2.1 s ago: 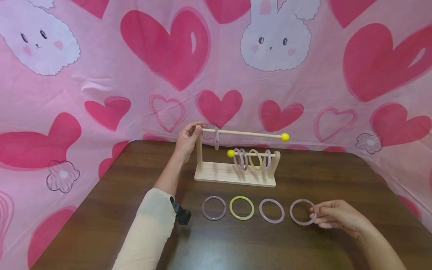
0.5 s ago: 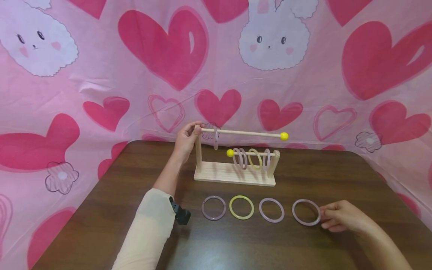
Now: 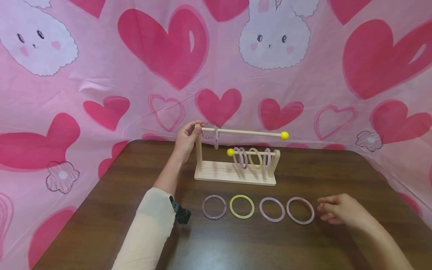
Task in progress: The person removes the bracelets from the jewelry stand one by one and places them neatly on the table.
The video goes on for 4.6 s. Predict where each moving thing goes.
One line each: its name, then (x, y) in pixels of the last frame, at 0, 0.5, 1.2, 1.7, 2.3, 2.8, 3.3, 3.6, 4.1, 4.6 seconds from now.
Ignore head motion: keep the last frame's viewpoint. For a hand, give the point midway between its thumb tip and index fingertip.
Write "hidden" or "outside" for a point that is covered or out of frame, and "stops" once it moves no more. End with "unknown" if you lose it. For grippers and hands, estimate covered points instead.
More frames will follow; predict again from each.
translucent pink bracelet: (300, 211) (307, 219) stops
right hand: (323, 206) (312, 190) (284, 160) (267, 150) (248, 144) (226, 142) (214, 143) (214, 142) (215, 140) (217, 139)

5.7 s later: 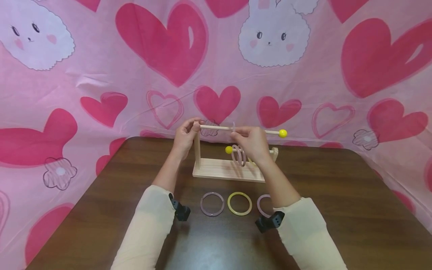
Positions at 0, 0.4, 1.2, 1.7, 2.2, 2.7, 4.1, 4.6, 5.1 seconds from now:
translucent pink bracelet: (234, 133) (239, 133) (256, 130) (261, 128) (266, 130) (272, 134) (292, 146) (301, 157) (307, 169)
right hand: (232, 132) (237, 132) (253, 130) (262, 130) (269, 133) (277, 136) (299, 148) (312, 159) (322, 171)

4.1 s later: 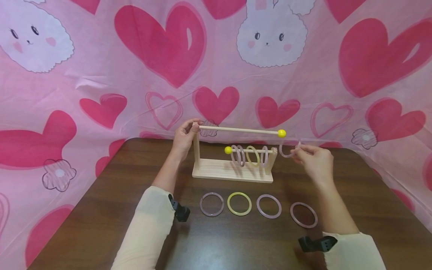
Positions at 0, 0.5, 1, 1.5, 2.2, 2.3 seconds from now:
translucent pink bracelet: (290, 146) (300, 156) (306, 168) (310, 177) (319, 190) (321, 192)
right hand: (298, 148) (311, 158) (320, 170) (324, 178) (335, 193) (338, 195)

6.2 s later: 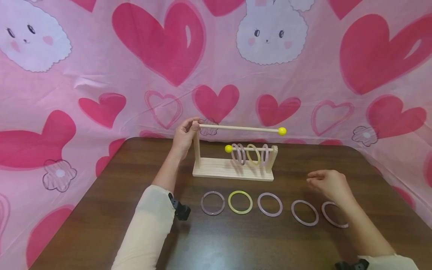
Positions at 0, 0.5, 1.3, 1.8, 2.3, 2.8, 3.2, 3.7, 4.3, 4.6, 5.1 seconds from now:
translucent lilac bracelet: (236, 154) (236, 154) (236, 154) (235, 154) (235, 154) (234, 152) (233, 150) (232, 149) (229, 148) (228, 149) (228, 153)
right hand: (310, 180) (284, 166) (243, 160) (241, 158) (240, 157) (240, 156) (240, 154) (239, 152) (237, 152) (237, 153) (238, 157)

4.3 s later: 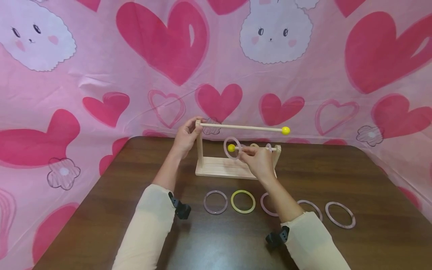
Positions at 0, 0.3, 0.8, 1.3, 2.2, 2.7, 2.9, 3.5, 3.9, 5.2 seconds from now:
translucent lilac bracelet: (232, 148) (231, 149) (231, 153) (229, 160) (228, 177) (227, 185) (226, 190) (222, 201) (218, 210) (218, 226)
right hand: (240, 152) (240, 152) (241, 157) (241, 162) (241, 179) (238, 187) (237, 191) (234, 202) (231, 211) (228, 224)

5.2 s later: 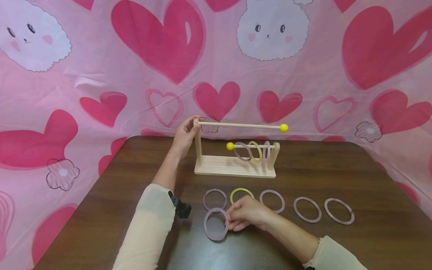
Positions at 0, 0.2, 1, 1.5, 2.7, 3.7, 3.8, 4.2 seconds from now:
right hand: (227, 222) (227, 228) (230, 230) (232, 223) (252, 170) (250, 154) stops

